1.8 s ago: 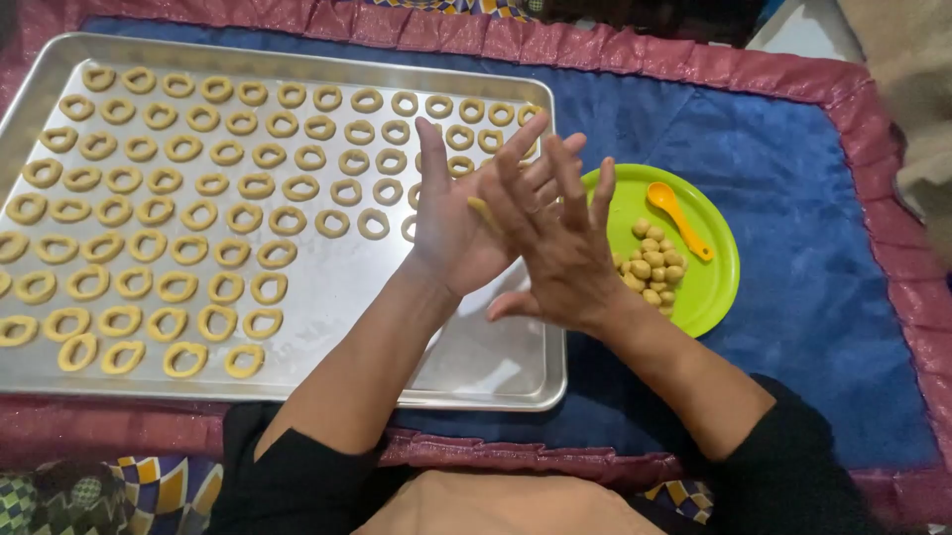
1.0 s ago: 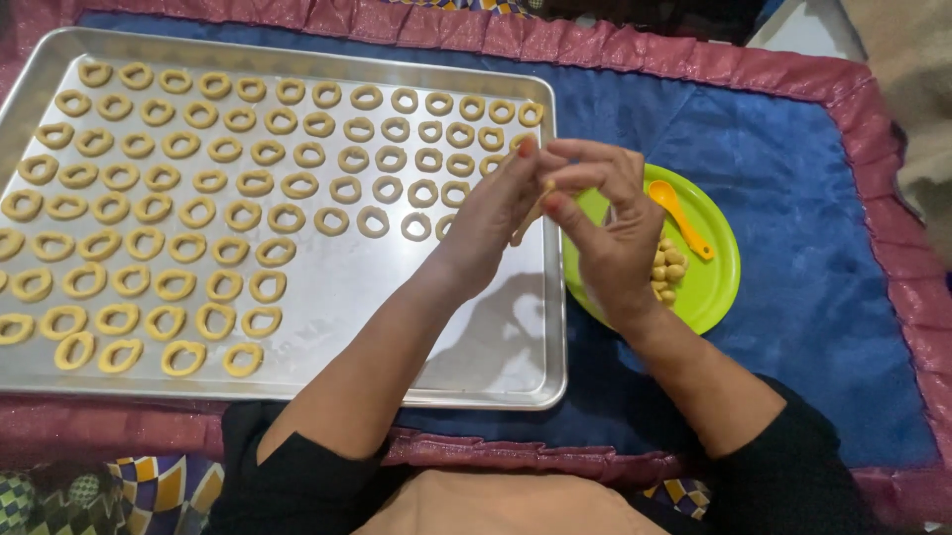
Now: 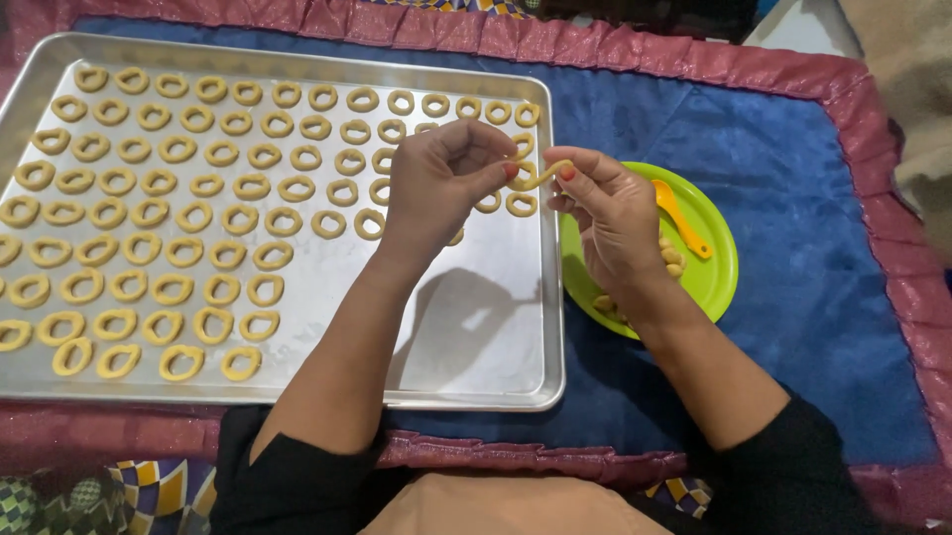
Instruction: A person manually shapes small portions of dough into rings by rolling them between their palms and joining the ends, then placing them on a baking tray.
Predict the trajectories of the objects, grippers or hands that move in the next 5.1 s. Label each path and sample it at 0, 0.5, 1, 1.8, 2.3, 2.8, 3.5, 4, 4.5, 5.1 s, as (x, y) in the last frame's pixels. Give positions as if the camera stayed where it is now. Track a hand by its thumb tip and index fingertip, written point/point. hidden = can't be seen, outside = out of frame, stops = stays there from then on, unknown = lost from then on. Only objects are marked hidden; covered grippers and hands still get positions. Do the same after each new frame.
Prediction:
yellow dough piece: (535, 178) (530, 189) (490, 225) (486, 235) (485, 233) hidden hidden hidden hidden hidden
left hand: (518, 169)/(519, 151) (512, 190)/(523, 173) (483, 211)/(485, 196) (468, 213)/(473, 200) (503, 163)/(498, 148) (374, 118)/(478, 85) (384, 126)/(504, 96) (388, 121)/(516, 100) (374, 117)/(503, 91) (380, 118)/(518, 91)
right hand: (559, 166)/(551, 150) (541, 179)/(540, 165) (497, 211)/(497, 200) (500, 216)/(491, 212) (634, 217)/(648, 214) (446, 319)/(445, 221) (459, 325)/(462, 187) (464, 294)/(483, 147) (459, 290)/(471, 157) (479, 278)/(491, 135)

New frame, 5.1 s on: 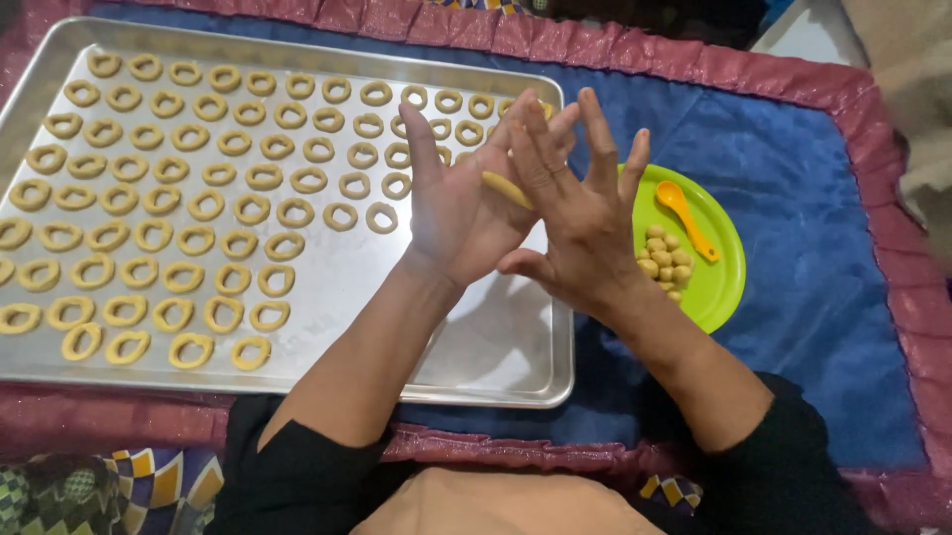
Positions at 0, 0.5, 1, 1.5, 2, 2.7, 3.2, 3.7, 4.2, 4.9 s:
yellow dough piece: (506, 189) (505, 192) (504, 196) (503, 200) (494, 198) (500, 209) (504, 217) (506, 216) (547, 190) (550, 154)
left hand: (405, 108)/(539, 87) (394, 111)/(521, 84) (406, 106)/(535, 86) (411, 105)/(540, 90) (410, 106)/(533, 91) (405, 110)/(527, 94) (416, 112)/(555, 106) (430, 113)/(562, 101) (558, 159)/(568, 172) (522, 132)/(515, 126)
right hand: (497, 270)/(512, 129) (476, 326)/(474, 192) (492, 339)/(474, 205) (491, 289)/(501, 148) (473, 303)/(478, 178) (467, 328)/(466, 202) (492, 274)/(506, 142) (516, 246)/(527, 134) (574, 155)/(559, 146) (583, 157)/(575, 133)

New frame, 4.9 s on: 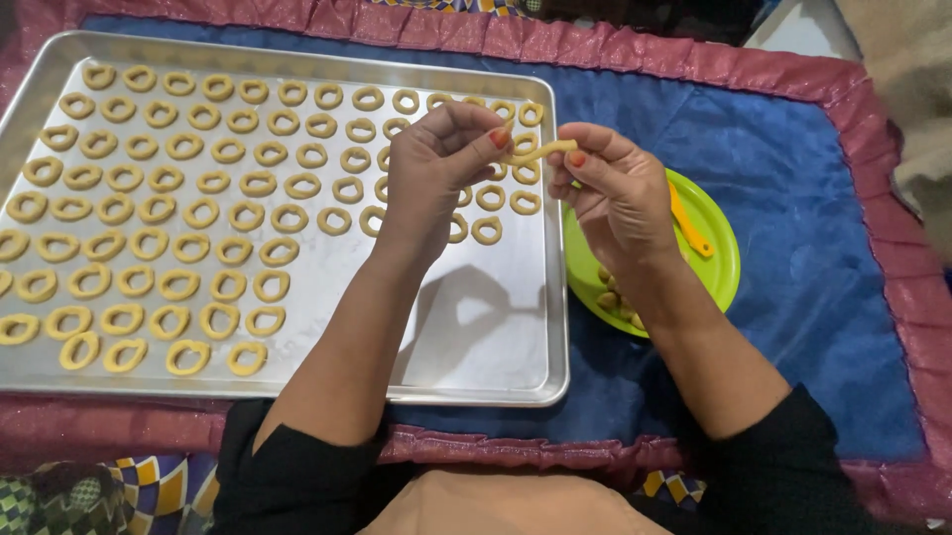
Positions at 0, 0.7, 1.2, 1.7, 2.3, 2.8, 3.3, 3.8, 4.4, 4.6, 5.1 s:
yellow dough piece: (535, 153) (535, 183) (525, 232) stops
yellow dough piece: hidden hidden hidden hidden hidden hidden (584, 218) (596, 209) (582, 237) (578, 237) hidden
left hand: (507, 132)/(500, 126) (527, 171)/(529, 160) (513, 225)/(515, 216) (512, 226)/(513, 222) (515, 161)/(506, 146) (510, 140)/(506, 135) (495, 125)/(513, 123) (516, 140)/(529, 135) (521, 145)/(533, 138) (514, 139)/(536, 137) (381, 119)/(505, 82)
right hand: (570, 155)/(562, 131) (543, 168)/(548, 161) (533, 224)/(534, 217) (530, 227)/(530, 226) (622, 249)/(617, 252) (618, 265)/(609, 258) (589, 210)/(597, 203) (607, 195)/(601, 192) (589, 238)/(582, 233) (599, 223)/(575, 208) (462, 293)/(476, 161)

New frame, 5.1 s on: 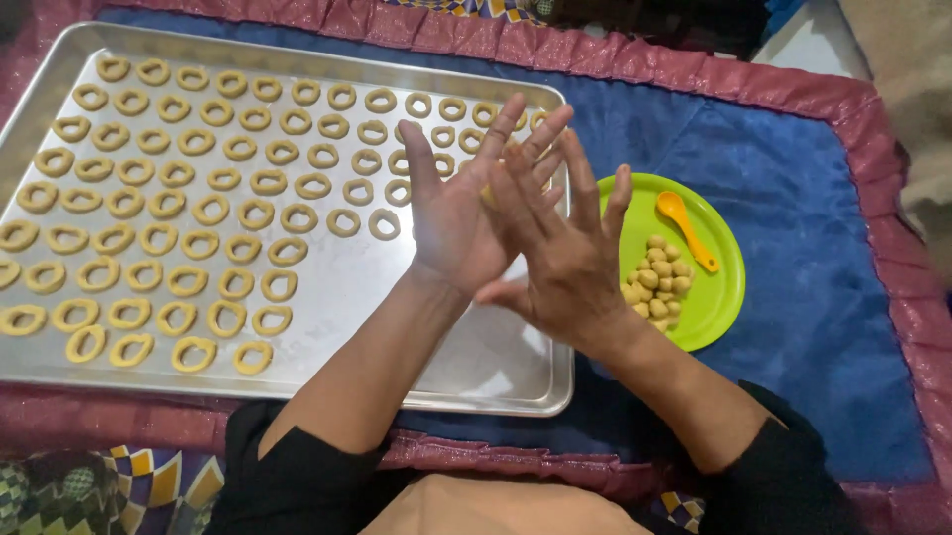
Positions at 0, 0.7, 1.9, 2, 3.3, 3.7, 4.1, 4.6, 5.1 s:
yellow dough piece: (488, 196) hidden (489, 211) (472, 202) (513, 214) (472, 228) (495, 208) (504, 211) (497, 221)
left hand: (404, 127)/(525, 94) (401, 133)/(518, 99) (407, 137)/(525, 106) (405, 135)/(527, 109) (412, 129)/(538, 111) (411, 130)/(521, 108) (413, 127)/(526, 112) (420, 127)/(541, 111) (415, 131)/(533, 111)
right hand: (475, 302)/(493, 171) (468, 342)/(474, 214) (472, 327)/(479, 202) (468, 329)/(471, 197) (507, 289)/(524, 155) (474, 362)/(463, 243) (482, 314)/(489, 183) (502, 313)/(498, 180) (483, 321)/(488, 189)

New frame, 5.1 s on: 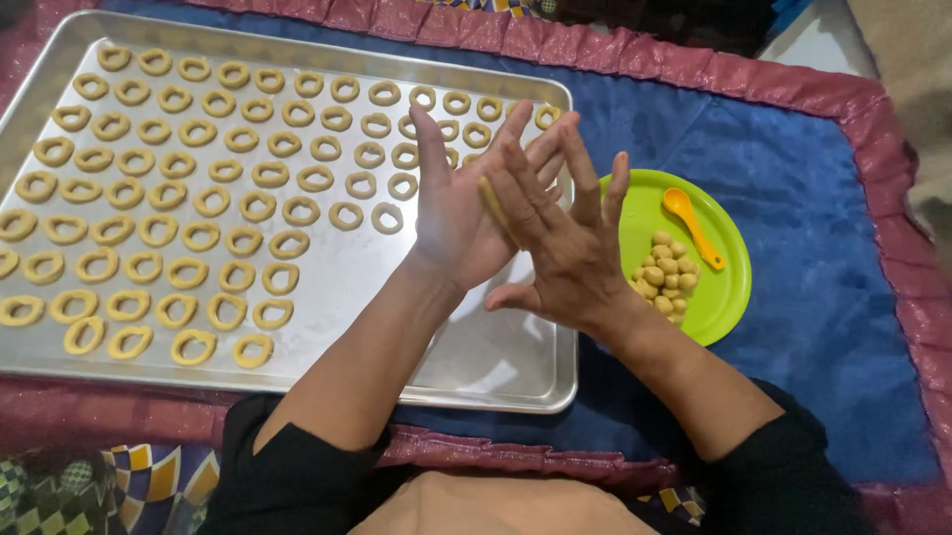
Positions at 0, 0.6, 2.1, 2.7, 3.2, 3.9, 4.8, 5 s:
yellow dough piece: (495, 208) hidden (535, 210) (545, 150) (538, 163) (550, 182) (325, 261) (318, 260)
left hand: (411, 114)/(532, 98) (418, 118)/(539, 104) (451, 113)/(543, 112) (542, 142)/(553, 154) (522, 139)/(527, 125) (523, 180)/(546, 161) (321, 251)/(322, 226) (326, 243)/(316, 224)
right hand: (480, 310)/(486, 176) (478, 330)/(473, 195) (542, 195)/(528, 167) (554, 172)/(552, 144) (583, 163)/(569, 148) (569, 158)/(562, 155) (339, 246)/(341, 236) (332, 245)/(331, 235)

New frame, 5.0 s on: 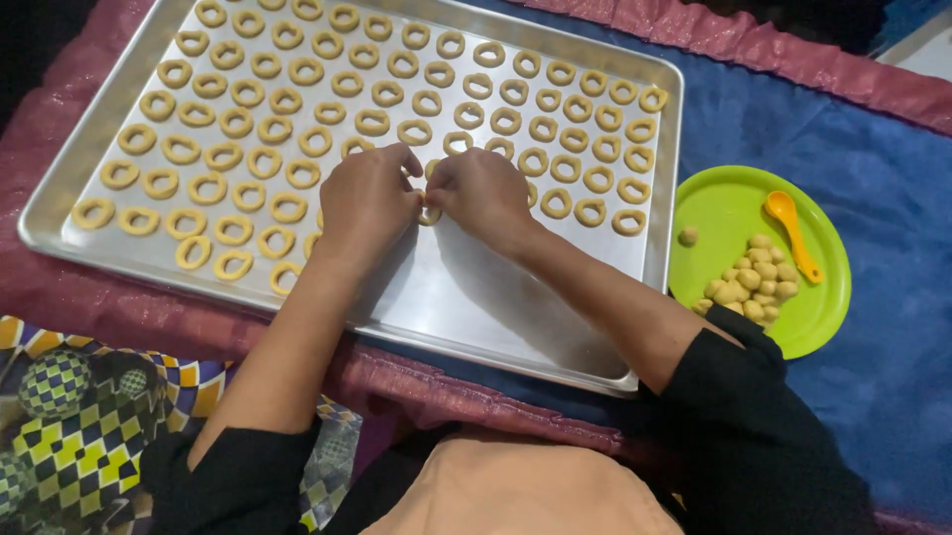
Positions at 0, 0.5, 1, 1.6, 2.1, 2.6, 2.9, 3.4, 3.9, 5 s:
yellow dough piece: (687, 236) (687, 236) (687, 236) (687, 236) (691, 217) (697, 191) (625, 191) hidden hidden (610, 198)
yellow dough piece: (427, 211) (424, 202) (428, 200) (434, 200) (452, 201) stops
left hand: (424, 196)/(415, 176) (399, 198)/(417, 167) (418, 223)/(424, 155) (409, 217)/(426, 132) (406, 183)/(405, 110) (592, 97)/(660, 85) (565, 113)/(649, 96) (537, 113)/(641, 85) (536, 113)/(646, 94) (545, 111)/(653, 103)
right hand: (431, 199)/(430, 189) (442, 200)/(430, 192) (445, 211)/(437, 188) (460, 203)/(444, 194) (597, 154)/(587, 166) (686, 190)/(699, 177) (609, 269)/(633, 154) (573, 324)/(589, 201) (565, 333)/(578, 214) (583, 290)/(616, 161)

